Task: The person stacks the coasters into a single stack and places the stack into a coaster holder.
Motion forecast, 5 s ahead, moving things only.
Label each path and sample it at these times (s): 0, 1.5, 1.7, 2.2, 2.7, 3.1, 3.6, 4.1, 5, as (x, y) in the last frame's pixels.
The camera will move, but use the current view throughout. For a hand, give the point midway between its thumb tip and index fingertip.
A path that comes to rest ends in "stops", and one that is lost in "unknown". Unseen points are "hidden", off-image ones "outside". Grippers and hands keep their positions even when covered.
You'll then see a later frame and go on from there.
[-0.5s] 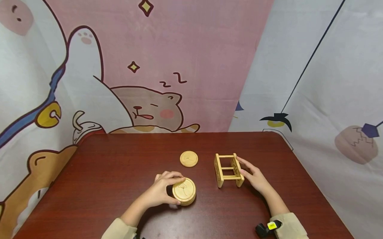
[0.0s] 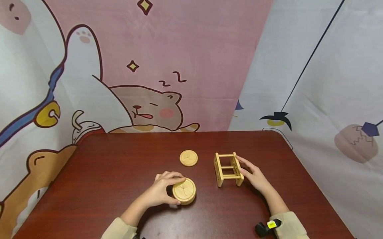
left hand: (188, 192) (185, 171) (186, 167) (189, 160) (191, 157) (192, 158) (194, 159) (195, 159) (192, 157)

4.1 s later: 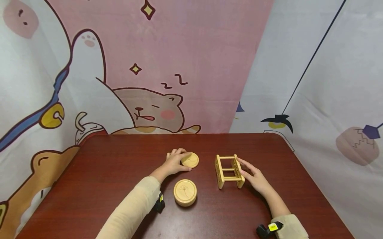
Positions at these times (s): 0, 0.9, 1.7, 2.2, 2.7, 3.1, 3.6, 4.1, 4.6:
round wooden coaster: (190, 160) (188, 157) (184, 156) (182, 158) (182, 165) (182, 172) (183, 182) (184, 187) (185, 190)
left hand: (196, 161) (194, 159) (189, 157) (188, 160) (188, 168) (188, 176) (189, 185) (190, 191) (191, 194)

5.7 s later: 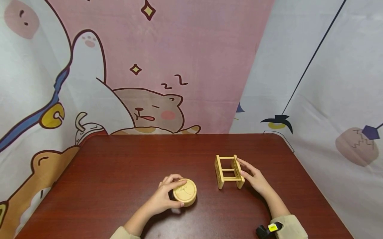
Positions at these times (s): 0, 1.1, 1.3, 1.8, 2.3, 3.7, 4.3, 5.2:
left hand: (190, 194) (187, 189) (185, 188) (181, 190) (182, 191) (185, 192) (188, 190) (188, 189)
right hand: (243, 166) (247, 164) (247, 163) (239, 166) (224, 176) (200, 192) (197, 192) (194, 196)

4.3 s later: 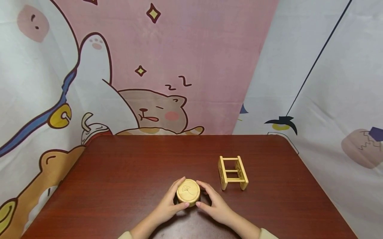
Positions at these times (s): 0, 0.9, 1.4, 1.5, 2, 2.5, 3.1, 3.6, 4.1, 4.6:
stack of wooden coasters: (189, 193) (189, 192) (189, 192) (189, 193) (189, 192) (189, 190) (191, 186) (192, 184) (195, 183) (197, 185)
left hand: (191, 190) (191, 189) (192, 189) (191, 190) (192, 189) (190, 187) (189, 180) (190, 178) (194, 178) (197, 181)

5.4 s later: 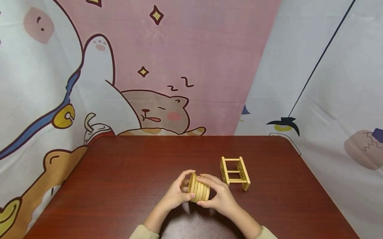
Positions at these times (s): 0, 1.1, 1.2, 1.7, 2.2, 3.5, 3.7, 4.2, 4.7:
stack of wooden coasters: (199, 189) (208, 186) (209, 186) (214, 182) (220, 178) (233, 167) (234, 165) stops
left hand: (199, 184) (210, 185) (211, 185) (216, 181) (223, 177) (236, 165) (238, 163) stops
right hand: (201, 192) (210, 191) (212, 190) (216, 185) (222, 181) (236, 170) (238, 169) (239, 166) (241, 167)

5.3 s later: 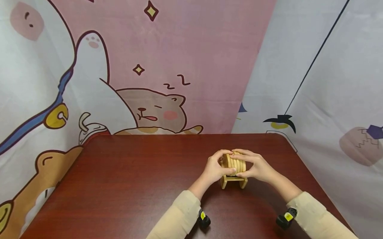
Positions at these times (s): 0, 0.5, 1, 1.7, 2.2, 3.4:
left hand: (239, 162) (239, 164) (239, 165) (239, 166) (238, 165) (217, 160)
right hand: (239, 167) (239, 169) (239, 169) (239, 171) (239, 170) (251, 166)

